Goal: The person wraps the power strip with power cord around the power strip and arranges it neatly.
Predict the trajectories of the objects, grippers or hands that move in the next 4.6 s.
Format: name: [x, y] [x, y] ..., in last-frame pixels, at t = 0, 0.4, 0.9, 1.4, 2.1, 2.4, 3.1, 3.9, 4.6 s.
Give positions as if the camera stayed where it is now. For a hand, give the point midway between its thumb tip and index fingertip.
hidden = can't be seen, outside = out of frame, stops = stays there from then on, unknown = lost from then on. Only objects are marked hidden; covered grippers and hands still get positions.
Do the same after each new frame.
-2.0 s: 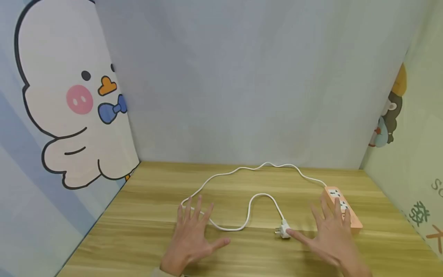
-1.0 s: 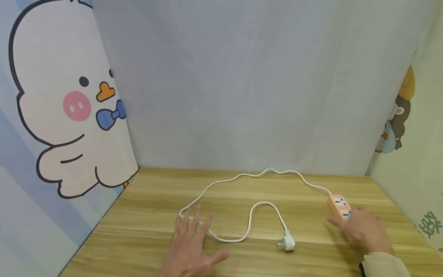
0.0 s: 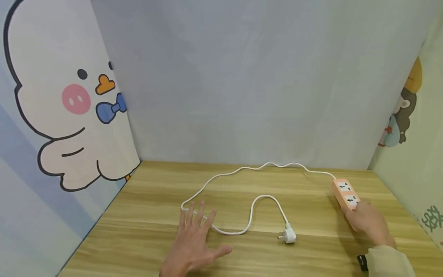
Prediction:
peach power strip with white cord: [350, 201] [346, 188] [333, 171] [313, 173] [290, 198] [281, 207] [271, 247] [265, 250] [268, 227]
right hand: [341, 203] [340, 187] [325, 176] [306, 181] [284, 206] [275, 212] [270, 247] [266, 253] [266, 231]

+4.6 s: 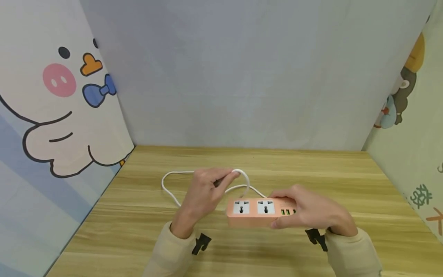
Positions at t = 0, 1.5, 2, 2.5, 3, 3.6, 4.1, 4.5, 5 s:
peach power strip with white cord: [265, 211] [277, 169] [281, 166] [300, 158] [286, 173] [279, 189] [276, 192] [275, 194] [272, 201]
left hand: [235, 174] [249, 186] [249, 183] [248, 189] [243, 189] [234, 185] [229, 185] stops
right hand: [263, 214] [272, 175] [276, 170] [295, 164] [281, 179] [275, 191] [272, 194] [271, 198] [268, 205]

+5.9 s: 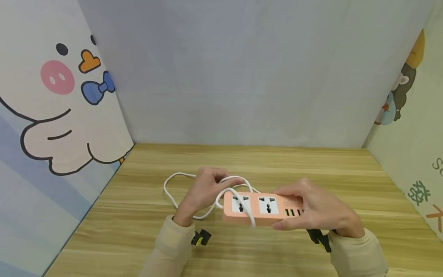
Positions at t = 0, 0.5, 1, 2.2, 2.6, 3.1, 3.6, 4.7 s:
peach power strip with white cord: [267, 209] [263, 213] [258, 212] [253, 198] [255, 195] [262, 186] [264, 181] [270, 173]
left hand: [234, 184] [232, 186] [228, 186] [233, 189] [234, 189] [241, 190] [243, 191] [249, 197]
right hand: [264, 212] [264, 218] [262, 218] [253, 205] [256, 202] [261, 192] [263, 189] [266, 181]

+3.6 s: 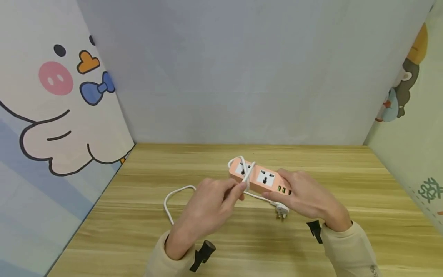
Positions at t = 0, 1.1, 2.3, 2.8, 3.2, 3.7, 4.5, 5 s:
peach power strip with white cord: [263, 179] [269, 171] [273, 172] [272, 175] [271, 177] [269, 181] [268, 189] [271, 191]
left hand: [242, 190] [248, 196] [245, 207] [246, 203] [244, 201] [242, 201] [242, 194] [239, 195]
right hand: [263, 187] [266, 180] [269, 181] [268, 184] [268, 188] [265, 190] [264, 196] [265, 197]

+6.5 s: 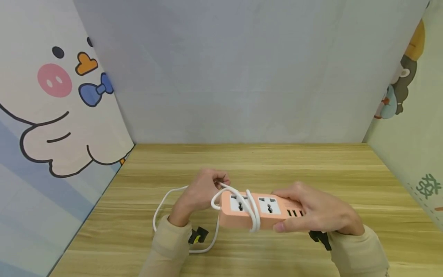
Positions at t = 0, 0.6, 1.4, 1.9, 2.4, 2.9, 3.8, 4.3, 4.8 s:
peach power strip with white cord: [267, 209] [261, 217] [255, 216] [252, 210] [254, 196] [256, 188] [260, 175] [262, 170] [261, 170]
left hand: [225, 189] [233, 193] [235, 190] [237, 188] [236, 179] [237, 175] stops
right hand: [265, 217] [264, 224] [260, 222] [256, 216] [255, 205] [256, 197] [261, 185] [260, 178] [259, 178]

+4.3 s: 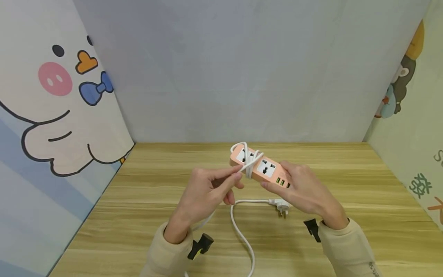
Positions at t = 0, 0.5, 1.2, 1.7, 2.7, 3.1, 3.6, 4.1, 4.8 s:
peach power strip with white cord: [263, 169] [262, 169] [263, 168] [267, 163] [265, 163] [265, 166] [262, 168] [262, 169] [257, 179]
left hand: [240, 171] [239, 174] [242, 180] [245, 179] [241, 179] [240, 193] [234, 197] [236, 198] [228, 199]
right hand: [261, 177] [260, 177] [259, 175] [263, 171] [260, 170] [259, 174] [256, 176] [257, 176] [252, 185]

